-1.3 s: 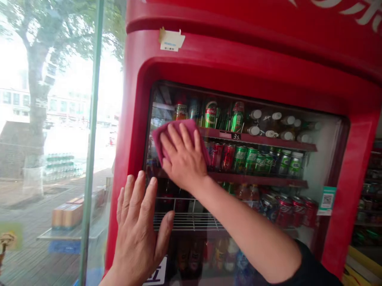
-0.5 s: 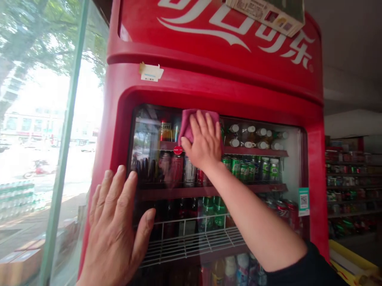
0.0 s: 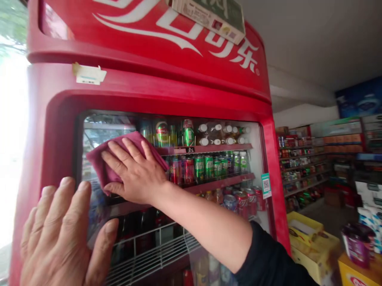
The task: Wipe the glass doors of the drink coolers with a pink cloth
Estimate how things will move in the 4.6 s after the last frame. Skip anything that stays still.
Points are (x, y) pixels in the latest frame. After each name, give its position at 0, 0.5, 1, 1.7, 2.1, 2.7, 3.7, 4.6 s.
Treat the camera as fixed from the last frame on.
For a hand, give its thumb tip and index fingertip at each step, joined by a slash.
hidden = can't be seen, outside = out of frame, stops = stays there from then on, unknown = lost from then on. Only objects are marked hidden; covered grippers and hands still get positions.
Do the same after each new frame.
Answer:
pink cloth: (124, 160) (225, 132) (226, 137) (232, 145) (246, 129) (251, 129) (242, 165) (254, 154)
left hand: (113, 224)/(87, 185) (175, 189)/(162, 162) (219, 184)/(214, 159) (240, 190)/(236, 167) (244, 187)/(241, 166) (249, 191)/(242, 169) (245, 198)/(236, 176) (241, 205)/(234, 183)
right hand: (101, 187)/(101, 153) (210, 139)/(220, 126) (219, 148)/(219, 129) (229, 159)/(224, 141) (240, 135)/(245, 121) (247, 134)/(254, 125) (231, 172)/(238, 155) (253, 165)/(247, 150)

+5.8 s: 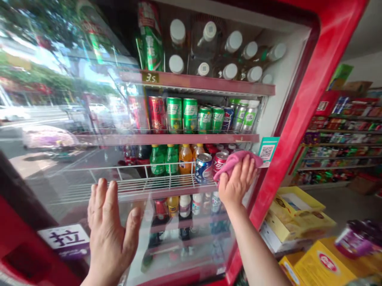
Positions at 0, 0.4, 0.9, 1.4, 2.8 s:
pink cloth: (238, 164) (158, 172) (174, 164) (101, 155) (59, 187)
left hand: (137, 208)/(112, 182) (90, 219)/(56, 193) (43, 230)/outside (26, 238)/outside (7, 241)/outside
right hand: (222, 172)/(238, 155) (136, 185)/(150, 164) (159, 174)/(177, 155) (80, 172)/(96, 146) (29, 209)/(26, 186)

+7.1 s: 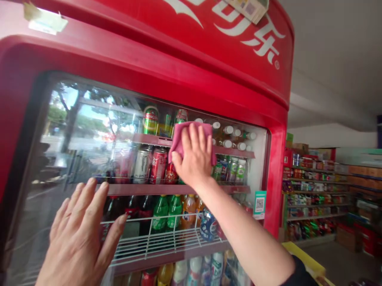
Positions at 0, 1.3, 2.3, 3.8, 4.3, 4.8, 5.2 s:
pink cloth: (192, 141) (96, 127) (155, 191) (220, 216) (241, 216) (176, 205) (127, 211)
left hand: (119, 215)/(106, 182) outside outside (171, 281)/(167, 240) (163, 278)/(158, 239) outside/(71, 260) outside/(11, 284)
right hand: (176, 154)/(184, 131) (68, 154)/(62, 121) (135, 204)/(158, 182) (203, 228)/(213, 206) (228, 219)/(248, 209) (153, 220)/(178, 198) (96, 233)/(120, 202)

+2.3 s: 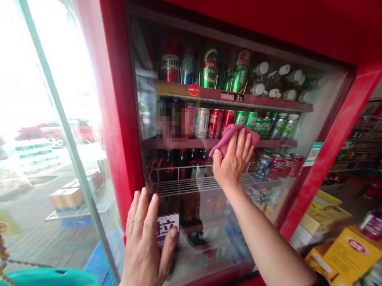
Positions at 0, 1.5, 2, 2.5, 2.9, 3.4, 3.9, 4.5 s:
pink cloth: (234, 139) (274, 161) (293, 161) (249, 151) (213, 154) (176, 187) (148, 258) (139, 267)
red-framed glass cooler door: (221, 171) (221, 171) (221, 171) (221, 171) (221, 171) (221, 171) (229, 170) (228, 170)
left hand: (168, 225)/(156, 198) (248, 196)/(247, 173) (242, 195)/(240, 173) (199, 203)/(192, 181) (179, 213)/(169, 190) (156, 245)/(141, 219) outside/(103, 260) outside/(113, 276)
right hand: (216, 150)/(236, 132) (259, 170)/(268, 154) (280, 163)/(301, 156) (230, 161)/(251, 145) (194, 169)/(208, 148) (168, 200)/(159, 191) (150, 249)/(144, 248) (137, 258)/(138, 257)

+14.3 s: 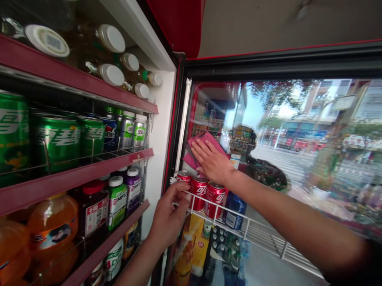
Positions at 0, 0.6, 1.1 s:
pink cloth: (204, 151) (211, 124) (201, 139)
left hand: (190, 194)/(188, 188) (184, 176)/(177, 154) (188, 168)/(182, 145)
right hand: (195, 168)/(189, 149) (198, 136)/(198, 115) (193, 152)/(184, 138)

